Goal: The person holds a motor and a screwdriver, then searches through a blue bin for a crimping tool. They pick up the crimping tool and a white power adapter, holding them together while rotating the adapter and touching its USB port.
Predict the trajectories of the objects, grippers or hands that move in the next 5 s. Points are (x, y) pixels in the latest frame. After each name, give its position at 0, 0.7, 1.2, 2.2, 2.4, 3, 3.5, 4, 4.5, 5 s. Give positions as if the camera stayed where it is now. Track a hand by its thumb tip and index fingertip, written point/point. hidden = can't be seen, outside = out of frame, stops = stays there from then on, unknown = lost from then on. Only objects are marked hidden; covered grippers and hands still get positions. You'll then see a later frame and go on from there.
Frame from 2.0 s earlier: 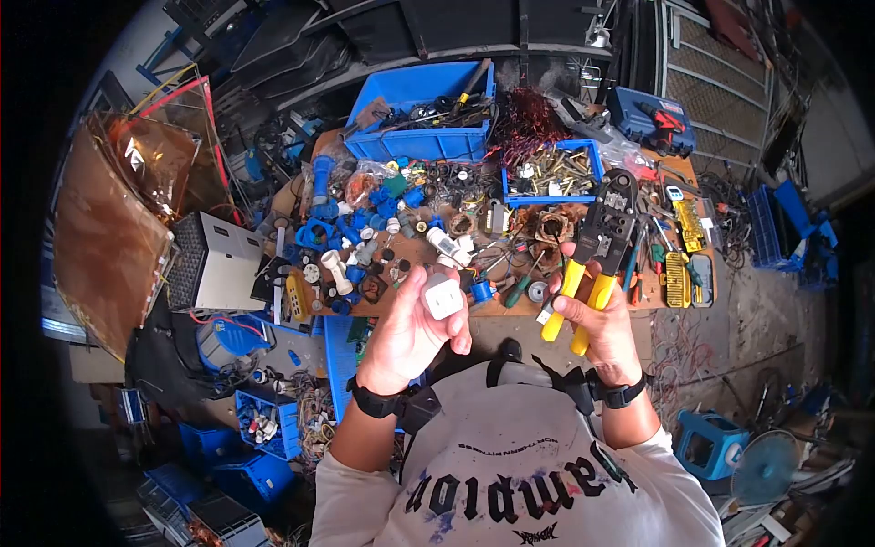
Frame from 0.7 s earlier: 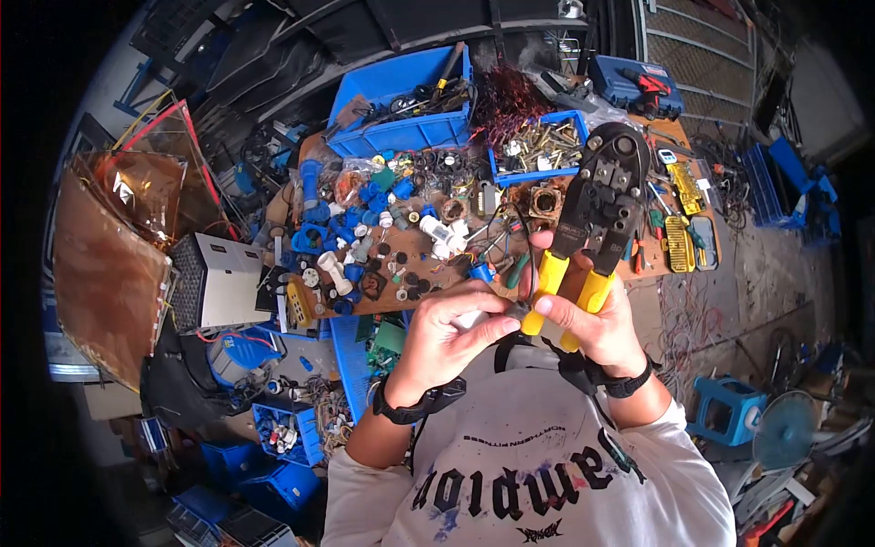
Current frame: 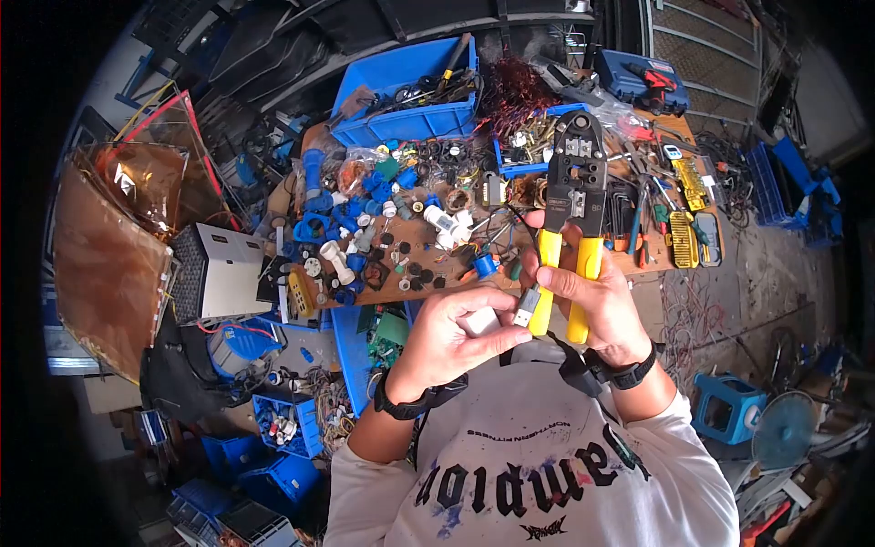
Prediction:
yellow-handled crimping tool: (573, 222) (551, 241) (532, 253) (532, 248) (533, 245) (530, 237) (539, 223) (540, 213) (545, 205) (539, 210)
white power adapter: (480, 323) (481, 314) (472, 302) (462, 305) (461, 301) (449, 291) (449, 283) (447, 274) (443, 270) (440, 271)
black cable with USB plug: (525, 306) (528, 297) (517, 279) (511, 283) (510, 279) (495, 267) (498, 260) (495, 250) stops
left hand: (524, 335)/(516, 315) (528, 321)/(517, 309) (524, 298)/(516, 296) (512, 302)/(502, 299) (508, 298)/(498, 296) (491, 276)/(494, 282) (485, 264)/(493, 271) (483, 254)/(490, 260) (478, 248)/(488, 248) (471, 249)/(483, 251)
right hand: (538, 274)/(533, 217) (537, 268)/(518, 236) (526, 273)/(505, 248) (518, 271)/(504, 243) (517, 266)/(504, 237) (514, 255)/(498, 228) (519, 243)/(509, 213) (519, 233)/(511, 202) (519, 229)/(514, 196) (513, 240)/(509, 202)

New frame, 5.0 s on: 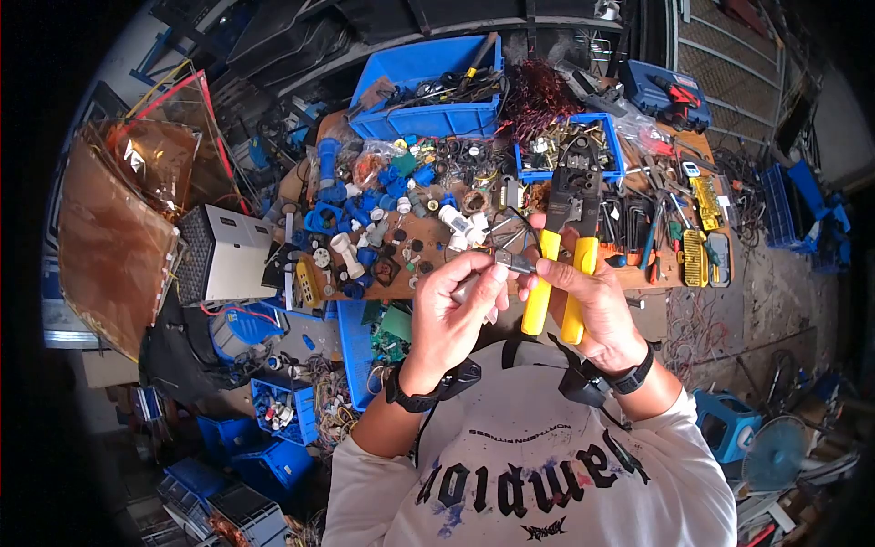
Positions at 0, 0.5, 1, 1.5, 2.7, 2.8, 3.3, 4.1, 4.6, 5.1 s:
yellow-handled crimping tool: (570, 234) (570, 236) (554, 241) (537, 246) (422, 201) (408, 199) (365, 213) (362, 219) (360, 224) (333, 231)
white power adapter: (466, 289) (461, 287) (462, 285) (458, 285) (333, 259) (327, 256) (297, 258) hidden hidden (273, 271)
black cable with USB plug: (518, 268) (513, 268) (516, 266) (511, 269) (373, 245) (360, 244) (326, 253) (316, 258) (320, 274) (298, 272)
left hand: (499, 269)/(510, 271) (493, 268)/(504, 271) (496, 265)/(505, 274) (493, 266)/(503, 274) (347, 238)/(366, 247) (344, 243)/(356, 244) (320, 259)/(324, 244) (315, 265)/(309, 245) (321, 276)/(309, 263) (297, 273)/(298, 260)
right hand: (542, 263)/(539, 221) (532, 288)/(531, 229) (531, 285)/(520, 234) (528, 287)/(505, 248) (388, 244)/(402, 199) (374, 242)/(390, 196) (336, 253)/(355, 204) unknown

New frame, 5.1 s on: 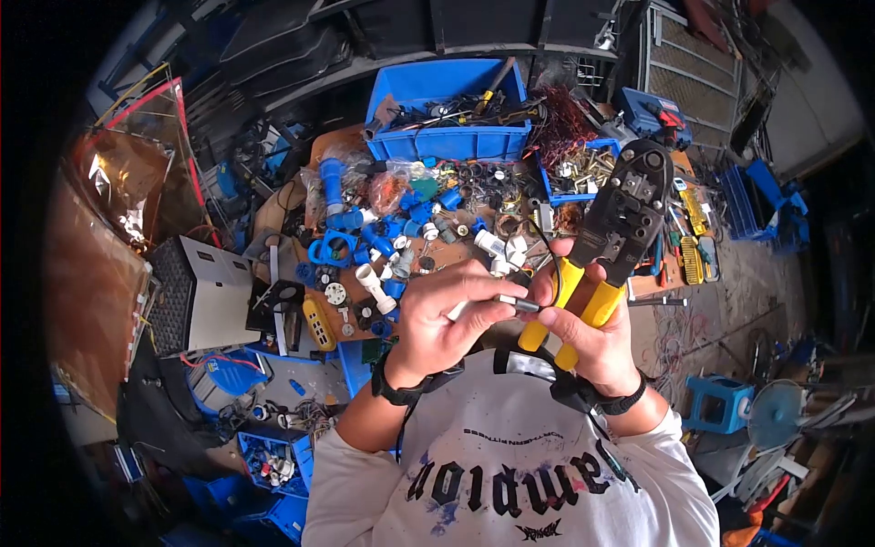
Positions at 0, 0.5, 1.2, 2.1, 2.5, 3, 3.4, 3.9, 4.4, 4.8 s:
yellow-handled crimping tool: (603, 253) (601, 265) (580, 269) (557, 270) (552, 271) (541, 272) (542, 274) (555, 267) (586, 255) (601, 249)
white power adapter: (458, 308) (462, 300) (462, 303) (458, 305) (461, 303) (464, 304) (466, 304) (464, 304) (461, 273) (479, 289)
black cable with USB plug: (520, 304) (522, 302) (522, 307) (514, 297) (517, 291) (518, 284) (518, 286) (512, 287) (526, 284) (529, 285)
left hand: (513, 306)/(515, 288) (499, 296)/(514, 285) (499, 295)/(514, 290) (500, 293)/(508, 301) (505, 290)/(510, 296) (511, 294)/(511, 289) (513, 296)/(514, 287) (508, 295)/(512, 285) (471, 277)/(474, 236) (497, 303)/(492, 259)
right hand: (540, 317)/(554, 242) (524, 342)/(543, 252) (525, 343)/(539, 254) (523, 329)/(517, 258) (528, 320)/(515, 261) (536, 307)/(512, 269) (535, 306)/(514, 271) (531, 298)/(523, 253) (553, 282)/(557, 238) (556, 278)/(567, 230)

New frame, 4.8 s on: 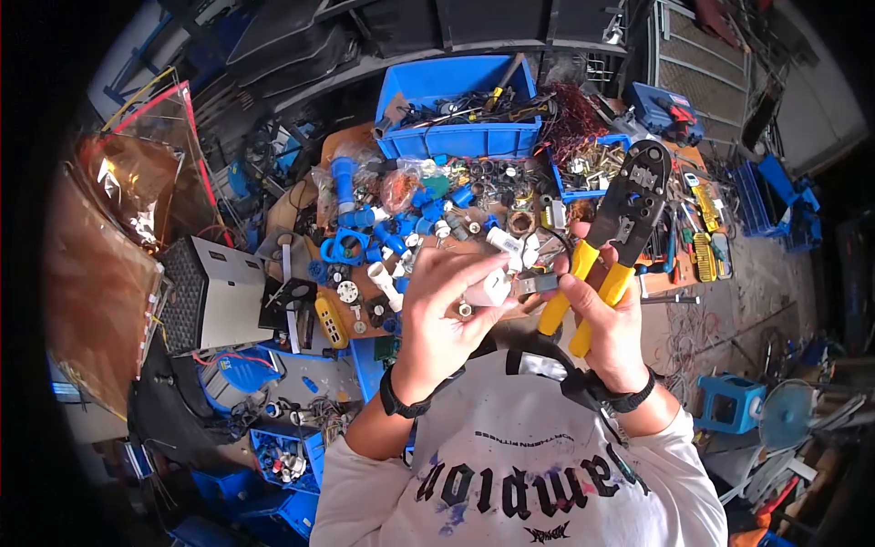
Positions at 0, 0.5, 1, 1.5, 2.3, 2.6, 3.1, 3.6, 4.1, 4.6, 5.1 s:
yellow-handled crimping tool: (611, 246) (596, 241) (595, 236) (604, 241) (599, 242) (601, 241) (588, 253) (578, 256) (609, 251) (615, 255) (618, 245)
white power adapter: (488, 287) (496, 287) (500, 277) (500, 279) (502, 285) (504, 287) (519, 291) (520, 288) (503, 290) stops
black cable with USB plug: (539, 283) (526, 275) (529, 266) (536, 271) (533, 281) (535, 282) (551, 281) (551, 276) (539, 286) stops
left hand: (507, 301)/(500, 257) (501, 292)/(508, 257) (513, 289)/(515, 243) (512, 294)/(493, 246) (509, 298)/(503, 269) (511, 299)/(505, 270) (534, 305)/(518, 272) (534, 302)/(524, 264) (517, 313)/(509, 271) stops
right hand: (566, 277)/(577, 227) (548, 271)/(562, 225) (549, 262)/(565, 219) (554, 270)/(571, 223) (553, 281)/(564, 232) (556, 280)/(567, 231) (565, 276)/(565, 235) (558, 279)/(557, 244) (560, 283)/(575, 234) (558, 287)/(576, 237) (564, 278)/(579, 227)

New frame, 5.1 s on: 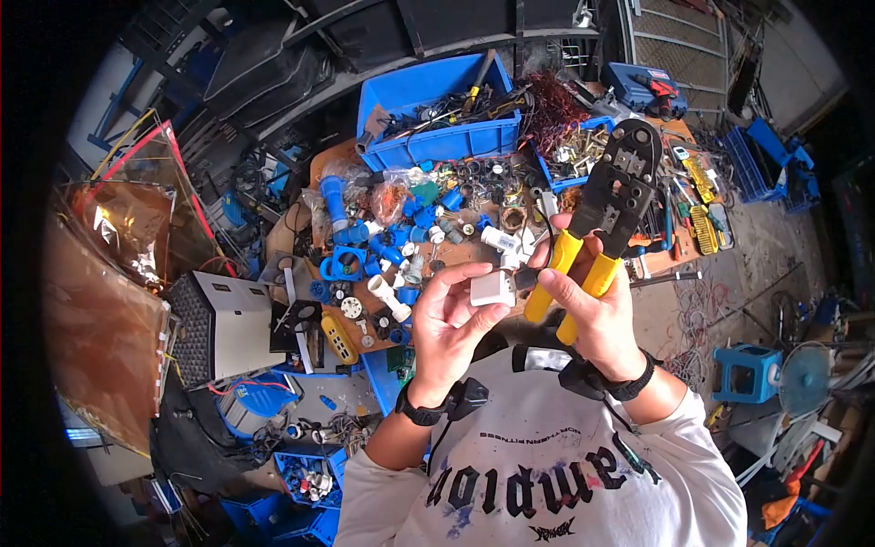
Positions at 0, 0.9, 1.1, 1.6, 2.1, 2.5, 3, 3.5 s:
yellow-handled crimping tool: (597, 232) (616, 243) (612, 248) (618, 239) (608, 248) (582, 250) (548, 253) (568, 275)
white power adapter: (492, 289) (505, 307) (504, 310) (493, 295) (453, 296) (455, 298) (224, 323) (183, 252)
black cable with USB plug: (525, 279) (530, 294) (528, 299) (507, 277) (455, 273) (459, 275) (194, 306) (161, 219)
left hand: (504, 309)/(486, 267) (474, 276)/(513, 309) (479, 278)/(515, 309) (463, 263)/(508, 301) (447, 276)/(459, 316) (449, 278)/(457, 320) (218, 286)/(248, 342) (140, 244)/(195, 236)
right hand: (544, 273)/(555, 220) (549, 290)/(561, 228) (546, 297)/(557, 239) (562, 285)/(571, 221) (576, 286)/(576, 233) (561, 281)/(555, 241) (542, 272)/(527, 251) (566, 293)/(546, 274)

